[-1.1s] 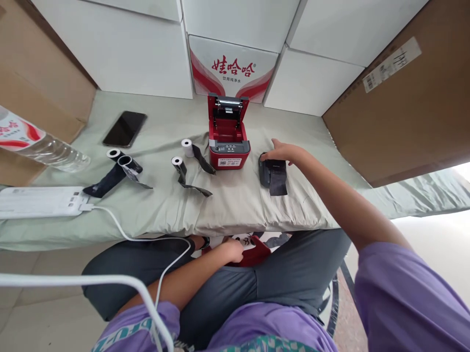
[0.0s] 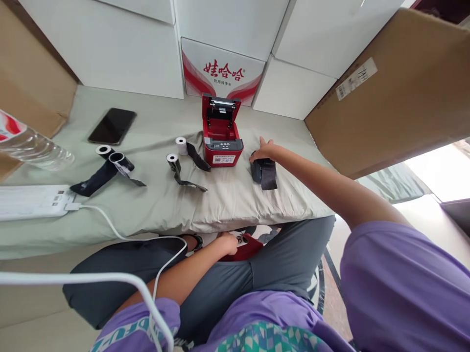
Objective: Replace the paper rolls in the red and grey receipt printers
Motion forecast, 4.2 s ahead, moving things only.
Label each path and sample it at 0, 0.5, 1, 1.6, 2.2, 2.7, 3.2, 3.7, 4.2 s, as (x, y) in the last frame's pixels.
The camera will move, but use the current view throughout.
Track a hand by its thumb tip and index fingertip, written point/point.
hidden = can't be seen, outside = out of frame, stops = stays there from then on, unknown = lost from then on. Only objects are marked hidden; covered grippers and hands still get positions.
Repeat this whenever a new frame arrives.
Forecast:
small grey receipt printer: (263, 170) (263, 171) (265, 168) (270, 168) (271, 168) (271, 163) (272, 164) (270, 160) (270, 160)
paper roll with dark tail: (269, 177) (269, 177) (269, 177) (269, 177) (269, 177) (269, 177) (269, 177) (267, 161) (267, 159)
right hand: (249, 165)/(261, 137) (250, 165)/(263, 137) (264, 157)/(285, 137) (267, 174)/(267, 158) (271, 164)/(269, 149) (272, 158)/(266, 157) (271, 155)/(266, 153) (262, 164)/(262, 158) (267, 162)/(264, 155)

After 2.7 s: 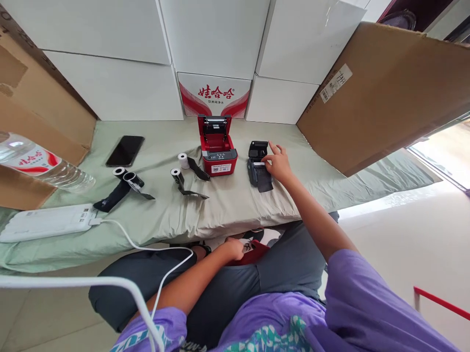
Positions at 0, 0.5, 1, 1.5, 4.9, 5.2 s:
paper roll with dark tail: (263, 176) (263, 176) (260, 166) (259, 164) (158, 171) (158, 171)
paper roll with dark tail: (184, 161) (184, 161) (184, 161) (184, 161) (260, 170) (279, 173)
right hand: (267, 163)/(261, 163) (265, 160)/(261, 159) (258, 170)/(258, 164) (263, 167)/(260, 161) (260, 167)/(253, 174) (273, 175)/(274, 179)

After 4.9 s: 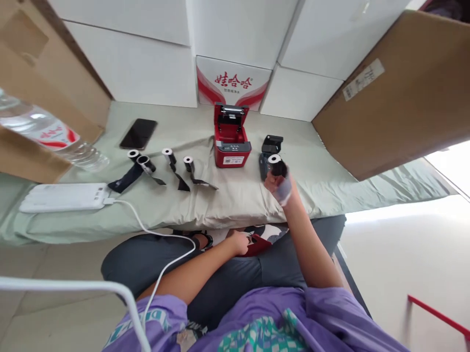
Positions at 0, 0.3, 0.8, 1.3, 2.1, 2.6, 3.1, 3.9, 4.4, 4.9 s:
small grey receipt printer: (269, 153) (269, 153) (269, 153) (269, 153) (269, 153) (269, 153) (277, 159) (279, 163) (274, 164) (269, 170)
paper roll with dark tail: (276, 165) (294, 170) (286, 156) (274, 157) (275, 153) (273, 158) (274, 158) hidden hidden hidden
right hand: (276, 162)/(267, 169) (288, 172)/(288, 176) (289, 157)/(290, 152) (275, 158)/(276, 154) (278, 150)/(277, 151) (277, 155)/(276, 152) (284, 150)/(278, 143) (292, 148)/(279, 155) (273, 163)/(275, 169) (253, 129)/(248, 115)

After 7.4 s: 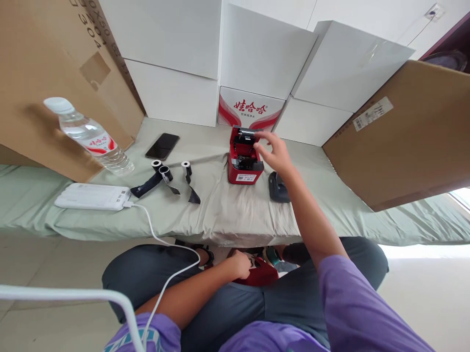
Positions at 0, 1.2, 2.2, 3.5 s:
left hand: (248, 273)/(246, 270) (248, 160)/(247, 160) (234, 155)/(232, 148) (230, 158)/(229, 149)
right hand: (251, 145)/(249, 137) (262, 149)/(265, 143) (256, 157)/(256, 147) (261, 159)/(259, 154)

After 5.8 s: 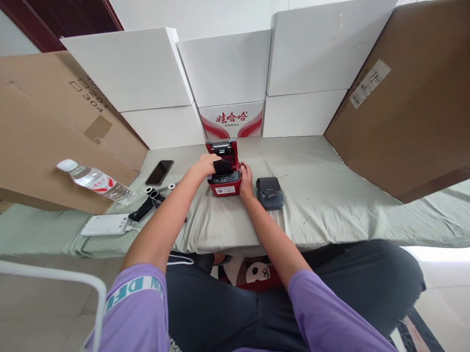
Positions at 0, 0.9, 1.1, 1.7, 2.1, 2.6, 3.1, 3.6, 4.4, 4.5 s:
left hand: (223, 162)/(220, 160) (220, 165)/(219, 160) (220, 163)/(219, 159) (219, 157)/(219, 151) (217, 155)/(219, 154) (218, 158)/(219, 155) (220, 162)/(222, 156) (218, 158)/(216, 151) (255, 203)/(258, 194) (254, 203)/(257, 195)
right hand: (242, 166)/(241, 163) (242, 166)/(240, 163) (242, 166)/(240, 163) (241, 166)/(240, 163) (242, 166)/(241, 164) (242, 166)/(241, 163) (240, 165)/(242, 163) (236, 166)/(240, 161) (289, 185)/(288, 180) unknown

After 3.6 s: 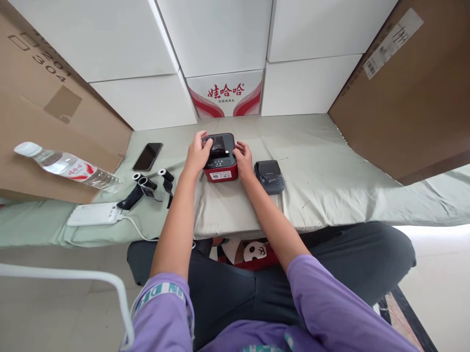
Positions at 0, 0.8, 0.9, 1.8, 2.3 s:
left hand: (212, 139)/(209, 131) (253, 188)/(257, 178) (252, 188)/(256, 179) (252, 189)/(259, 179) (248, 189)/(253, 181)
right hand: (233, 148)/(237, 143) (290, 168)/(289, 162) unknown

